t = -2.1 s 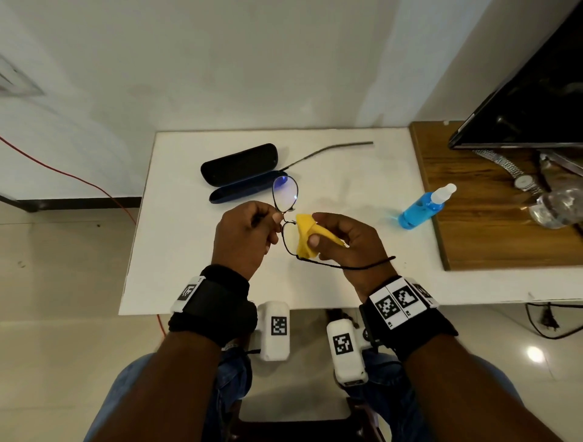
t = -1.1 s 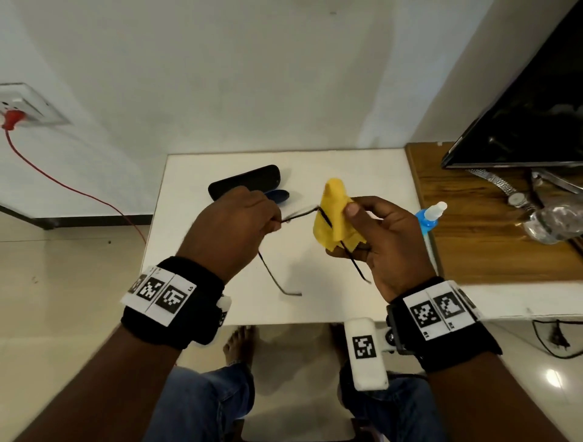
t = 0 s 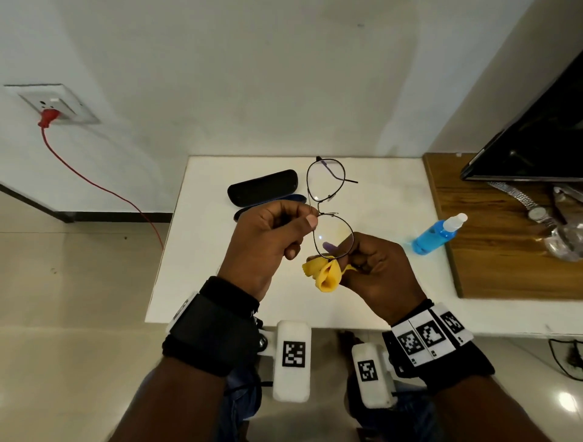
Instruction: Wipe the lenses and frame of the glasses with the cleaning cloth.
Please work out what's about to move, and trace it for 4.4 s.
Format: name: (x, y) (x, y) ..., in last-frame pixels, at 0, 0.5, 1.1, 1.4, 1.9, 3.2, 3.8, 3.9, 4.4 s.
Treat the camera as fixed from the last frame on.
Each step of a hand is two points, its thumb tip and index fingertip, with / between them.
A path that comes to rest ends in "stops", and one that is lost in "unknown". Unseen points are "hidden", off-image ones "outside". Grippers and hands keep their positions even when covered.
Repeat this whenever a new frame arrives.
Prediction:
thin-framed eyeglasses: (328, 208) (314, 200) (321, 209) (315, 208) (316, 208) (346, 236) (349, 251) (348, 262) (350, 251)
yellow cleaning cloth: (326, 272) (361, 233) (333, 228) (332, 226) (342, 232) (375, 205) (362, 211) (346, 218) (366, 211)
left hand: (308, 218)/(314, 218) (296, 208)/(300, 215) (304, 219)/(311, 226) (300, 215)/(307, 221) (302, 216)/(309, 221) (330, 239)/(336, 240) (345, 246)/(341, 251) (349, 246)/(342, 248) (346, 252)/(345, 250)
right hand: (324, 276)/(332, 261) (361, 229)/(371, 223) (327, 232)/(332, 225) (329, 234)/(334, 225) (335, 236)/(339, 229) (370, 209)/(377, 201) (359, 211)/(363, 202) (345, 223)/(348, 213) (363, 216)/(367, 207)

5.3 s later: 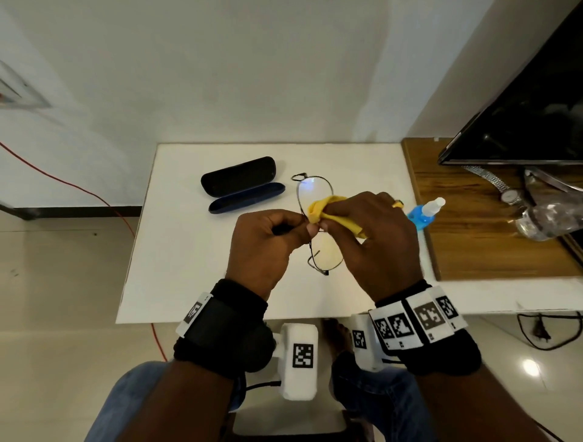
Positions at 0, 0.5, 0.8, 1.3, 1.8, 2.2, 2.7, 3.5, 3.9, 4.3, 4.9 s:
thin-framed eyeglasses: (318, 224) (295, 204) (305, 208) (298, 207) (290, 208) (321, 240) (321, 247) (311, 249) (281, 219) (262, 214) (255, 209)
yellow cleaning cloth: (328, 211) (337, 214) (323, 230) (328, 230) (309, 239) (340, 222) (332, 221) (335, 221) (384, 206) (329, 201) (312, 203)
left hand: (314, 227)/(314, 226) (286, 206)/(285, 209) (293, 211)/(294, 210) (287, 211)/(288, 210) (281, 212)/(285, 213) (309, 237)/(311, 242) (310, 246)/(311, 249) (303, 248)/(303, 250) (277, 218)/(276, 226) (252, 217)/(257, 219) (247, 212)/(250, 214)
right hand: (330, 218)/(331, 208) (335, 216)/(336, 212) (359, 213)/(322, 217) (359, 200)/(321, 212) (343, 212)/(310, 229) (361, 208)/(340, 213) (353, 208)/(331, 205) (354, 211)/(336, 203) (394, 195)/(396, 192) (328, 195)/(331, 194) (332, 207)/(323, 196)

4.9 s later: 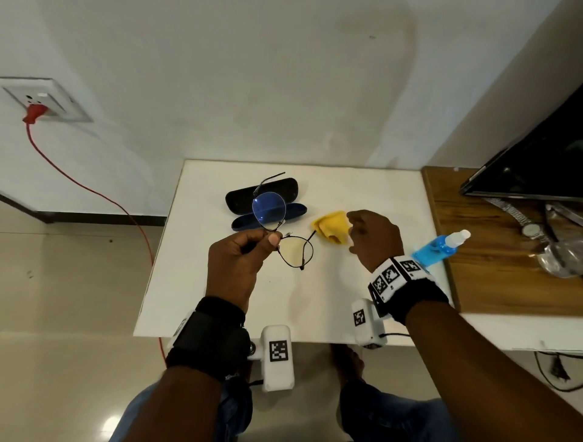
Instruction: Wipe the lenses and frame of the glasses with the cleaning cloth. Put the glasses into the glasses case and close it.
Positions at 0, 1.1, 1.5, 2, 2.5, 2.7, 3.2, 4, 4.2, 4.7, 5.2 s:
thin-framed eyeglasses: (282, 231) (318, 253) (335, 290) (320, 264) (316, 263) (327, 255) (337, 253) (337, 259) (334, 262) stops
dark blue glasses case: (264, 204) (264, 204) (264, 204) (264, 204) (264, 204) (264, 204) (266, 201) (279, 249) (277, 238) (266, 236) (263, 232)
left hand: (275, 234)/(277, 236) (310, 255)/(312, 259) (323, 291)/(321, 295) (310, 268)/(311, 273) (304, 263)/(307, 265) (282, 226)/(284, 235) (262, 229)/(268, 214) (257, 264)/(270, 251) (260, 252)/(258, 236) (244, 245)/(229, 221) (245, 233)/(220, 213)
right hand: (352, 232)/(343, 220) (335, 262)/(327, 254) (381, 228)/(369, 202) (332, 261)/(318, 259) (325, 269)/(321, 267) (336, 262)/(333, 260) (343, 259)/(341, 256) (342, 263)/(341, 263) (341, 264)/(339, 264) stops

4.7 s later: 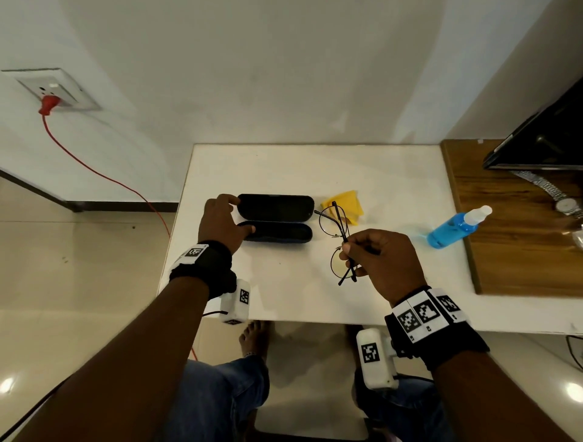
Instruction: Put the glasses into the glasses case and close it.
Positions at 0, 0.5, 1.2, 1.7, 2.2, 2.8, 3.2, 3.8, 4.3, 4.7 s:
thin-framed eyeglasses: (340, 242) (340, 241) (343, 242) (347, 239) (335, 250) (338, 245) (343, 234) (341, 241) (340, 244) (300, 219)
dark blue glasses case: (276, 218) (273, 214) (307, 224) (309, 230) (341, 237) (351, 231) (350, 224) (349, 227) (348, 230) (300, 206)
left hand: (254, 227)/(238, 204) (254, 215)/(229, 196) (287, 196)/(266, 188) (279, 217)/(282, 216) (297, 241)/(309, 225) (304, 237)/(317, 225) (306, 235)/(318, 222) (308, 241)/(318, 223) (308, 244)/(315, 225) (265, 226)/(272, 209)
right hand: (347, 245)/(344, 246) (348, 244)/(345, 245) (352, 245)/(348, 246) (357, 239)/(352, 239) (349, 242)/(342, 242) (351, 240)/(345, 238) (356, 235)/(353, 229) (354, 238)/(347, 230) (364, 228)/(358, 219) (386, 203)/(380, 201)

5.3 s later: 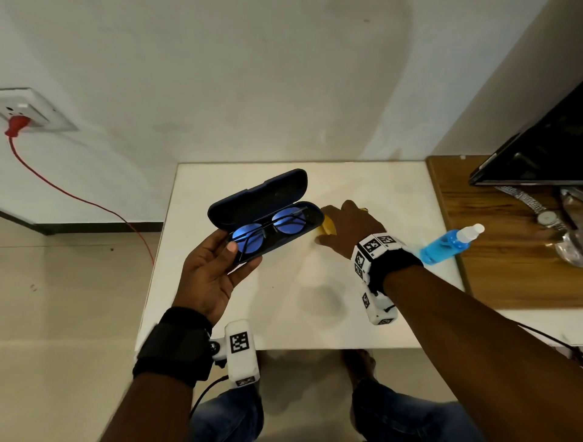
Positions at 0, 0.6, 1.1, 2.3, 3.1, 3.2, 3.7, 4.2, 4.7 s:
thin-framed eyeglasses: (269, 229) (289, 244) (312, 261) hidden hidden hidden hidden hidden hidden
yellow cleaning cloth: (326, 226) (376, 244) (397, 253) (330, 266) hidden hidden hidden hidden hidden
dark blue glasses case: (265, 216) (289, 230) (314, 245) (339, 260) (315, 250) (315, 252) (316, 247) (316, 252) (296, 239)
left hand: (233, 244)/(238, 224) (257, 257)/(263, 237) (278, 269)/(282, 245) (295, 264)/(299, 243) (285, 253)/(285, 233) (289, 254)/(287, 232) (286, 253)/(283, 239) (292, 263)/(282, 240) (273, 251)/(258, 223)
right hand: (317, 237)/(324, 216) (384, 229)/(371, 227) (371, 234)/(374, 210) (335, 238)/(324, 228) (325, 271)/(320, 228) (325, 270)/(318, 237) (335, 246)/(334, 231) (347, 246)/(347, 241) (319, 255)/(326, 230)

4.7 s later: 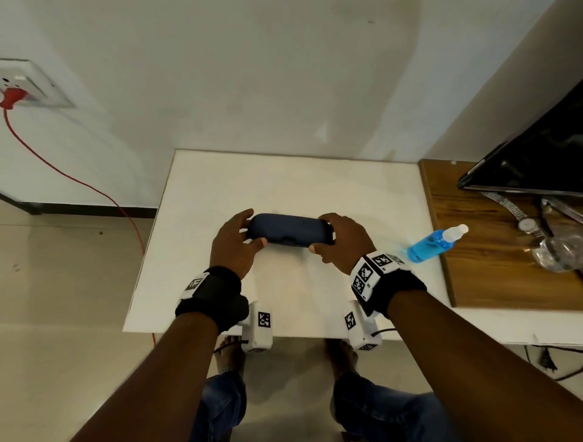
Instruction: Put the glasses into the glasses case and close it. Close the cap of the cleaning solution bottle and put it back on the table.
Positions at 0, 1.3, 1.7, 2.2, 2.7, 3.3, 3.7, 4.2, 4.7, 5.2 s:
dark blue glasses case: (290, 230) (240, 205) stops
blue spray bottle: (435, 244) (435, 244) (435, 244) (435, 244) (435, 244) (439, 240) (422, 242) (424, 246) (431, 255) (437, 262)
clear plastic bottle cap: hidden hidden hidden (392, 255) (410, 267) (490, 253) (478, 230) (459, 237) (466, 242) (457, 253)
left hand: (266, 240)/(253, 213) (309, 253)/(312, 237) (365, 262)/(368, 243) (395, 261)/(394, 248) (405, 260)/(415, 246) (450, 253)/(442, 229) (429, 255)/(428, 224) (428, 259)/(434, 227) (438, 268)/(443, 237) (438, 278)/(447, 229)
right hand: (311, 246)/(319, 224) (352, 247)/(356, 237) (416, 278)/(410, 276) (419, 277)/(417, 276) (405, 271)/(406, 256) (480, 254)/(487, 241) (471, 238)/(474, 220) (457, 239)/(448, 224) (451, 248)/(455, 242) (452, 282)/(448, 251)

